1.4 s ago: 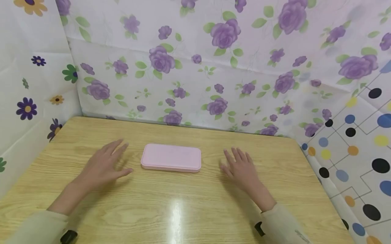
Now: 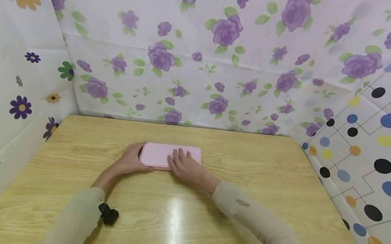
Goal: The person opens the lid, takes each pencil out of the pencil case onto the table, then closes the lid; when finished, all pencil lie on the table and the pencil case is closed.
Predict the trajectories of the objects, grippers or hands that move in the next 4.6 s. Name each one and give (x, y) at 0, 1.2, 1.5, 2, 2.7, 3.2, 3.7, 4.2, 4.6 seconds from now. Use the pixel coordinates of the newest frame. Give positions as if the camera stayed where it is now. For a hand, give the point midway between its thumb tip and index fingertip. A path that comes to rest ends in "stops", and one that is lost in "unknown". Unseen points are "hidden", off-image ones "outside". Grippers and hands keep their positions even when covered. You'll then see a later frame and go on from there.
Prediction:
pink pencil case with hinged lid: (170, 156) (170, 156) (171, 156) (173, 147) stops
right hand: (170, 159) (187, 159) (191, 147) (199, 129) (199, 131) (197, 131) (196, 136) (183, 151) (181, 152)

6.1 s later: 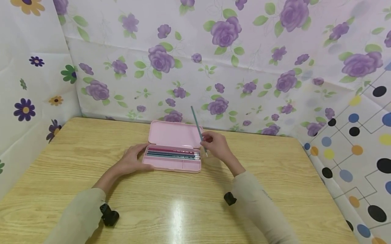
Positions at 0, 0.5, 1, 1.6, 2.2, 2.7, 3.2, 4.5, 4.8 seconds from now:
teal pencil: (199, 131) (218, 137) (221, 148) stops
right hand: (199, 139) (216, 144) (218, 153) (217, 155) (217, 153) (214, 146) (193, 147) (178, 152) (177, 152)

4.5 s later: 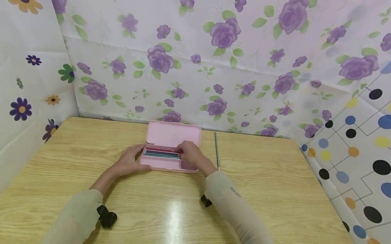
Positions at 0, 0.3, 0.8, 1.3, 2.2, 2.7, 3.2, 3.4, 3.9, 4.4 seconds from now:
red pencil: (170, 150) (170, 150) (173, 141) (190, 136) (223, 146) (226, 152) stops
right hand: (176, 152) (175, 152) (176, 146) (189, 141) (219, 148) (221, 154) (220, 153) (219, 153) (219, 146) (194, 147)

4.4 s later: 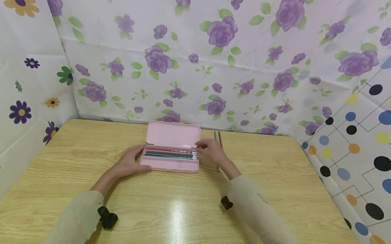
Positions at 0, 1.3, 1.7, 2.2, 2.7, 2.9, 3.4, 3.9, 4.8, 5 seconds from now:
dark blue pencil: hidden (169, 153) (170, 149) (174, 141) (187, 133) (197, 133) (217, 135) (228, 144) (229, 151) (229, 151)
right hand: (194, 146) (177, 155) (178, 152) (181, 147) (192, 143) (199, 140) (215, 140) (226, 147) (226, 154) (226, 154)

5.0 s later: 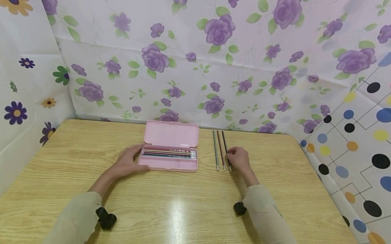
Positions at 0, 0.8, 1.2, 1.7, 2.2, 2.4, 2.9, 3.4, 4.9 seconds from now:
dark navy pencil: hidden hidden hidden hidden hidden hidden (168, 155) (168, 155) (196, 132)
right hand: (224, 153) (217, 143) (198, 146) (181, 153) (179, 155) (179, 156) (180, 156) (179, 156) (196, 139)

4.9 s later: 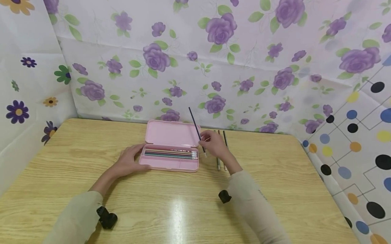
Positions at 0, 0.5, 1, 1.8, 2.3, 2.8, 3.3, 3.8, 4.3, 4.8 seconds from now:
dark navy pencil: (197, 131) (215, 134) (230, 141) (233, 150) stops
right hand: (197, 138) (214, 138) (227, 144) (230, 153) (230, 153) (223, 144) (195, 147) (181, 155) stops

